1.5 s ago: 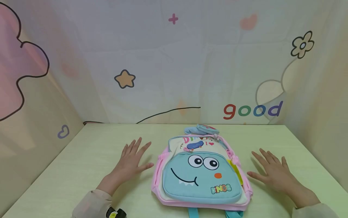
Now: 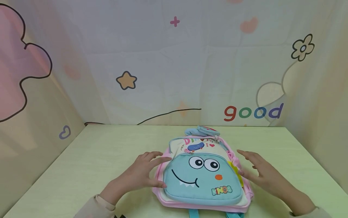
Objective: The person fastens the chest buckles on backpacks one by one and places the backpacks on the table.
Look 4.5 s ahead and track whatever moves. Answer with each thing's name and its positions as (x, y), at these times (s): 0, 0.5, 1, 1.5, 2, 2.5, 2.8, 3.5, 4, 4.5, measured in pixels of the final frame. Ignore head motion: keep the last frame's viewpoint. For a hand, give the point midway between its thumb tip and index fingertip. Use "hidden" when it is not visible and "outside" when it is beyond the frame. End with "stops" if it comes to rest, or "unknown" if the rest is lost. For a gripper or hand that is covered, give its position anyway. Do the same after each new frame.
pink and blue dinosaur backpack: (202, 173) (202, 173) (202, 173) (202, 173) (202, 172) (201, 170) (201, 168) (196, 162) (192, 162) (187, 160)
left hand: (171, 168) (171, 177) (169, 179) (170, 177) (170, 174) (170, 169) (174, 164) (175, 146) (176, 138) (179, 131)
right hand: (235, 156) (229, 166) (227, 171) (226, 172) (226, 174) (226, 174) (227, 173) (219, 170) (215, 169) (207, 169)

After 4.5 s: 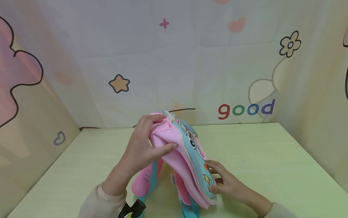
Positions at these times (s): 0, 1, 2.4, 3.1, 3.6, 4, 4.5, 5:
pink and blue dinosaur backpack: (182, 159) (176, 159) (192, 161) (195, 161) (197, 161) (199, 160) (203, 160) (207, 160)
left hand: (172, 130) (180, 130) (200, 138) (203, 136) (198, 138) (188, 141) (180, 147) (174, 156)
right hand: (203, 167) (192, 171) (211, 132) (200, 130) (204, 131) (209, 131) (214, 133) (219, 139)

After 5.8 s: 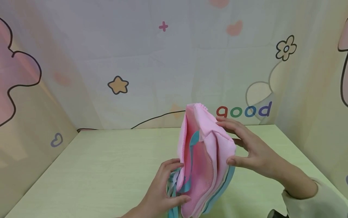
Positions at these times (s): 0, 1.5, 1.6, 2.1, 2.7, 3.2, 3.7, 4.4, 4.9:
pink and blue dinosaur backpack: (206, 161) (211, 162) (212, 162) (213, 164) (211, 167) (207, 171) (199, 177) stops
left hand: (188, 175) (198, 184) (198, 185) (200, 187) (200, 191) (199, 195) (197, 199) (198, 199) (199, 195)
right hand: (218, 139) (232, 149) (233, 150) (242, 156) (247, 165) (246, 170) (239, 178) (237, 180) (237, 171)

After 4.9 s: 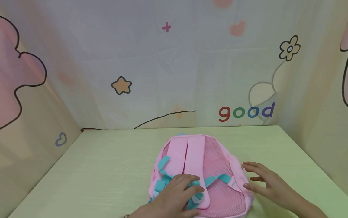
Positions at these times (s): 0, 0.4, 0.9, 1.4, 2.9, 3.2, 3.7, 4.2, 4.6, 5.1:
left hand: (202, 194) (196, 185) (189, 175) (181, 173) (176, 175) (176, 174) (176, 172) (177, 173) stops
right hand: (240, 172) (234, 162) (222, 158) (207, 162) (183, 177) stops

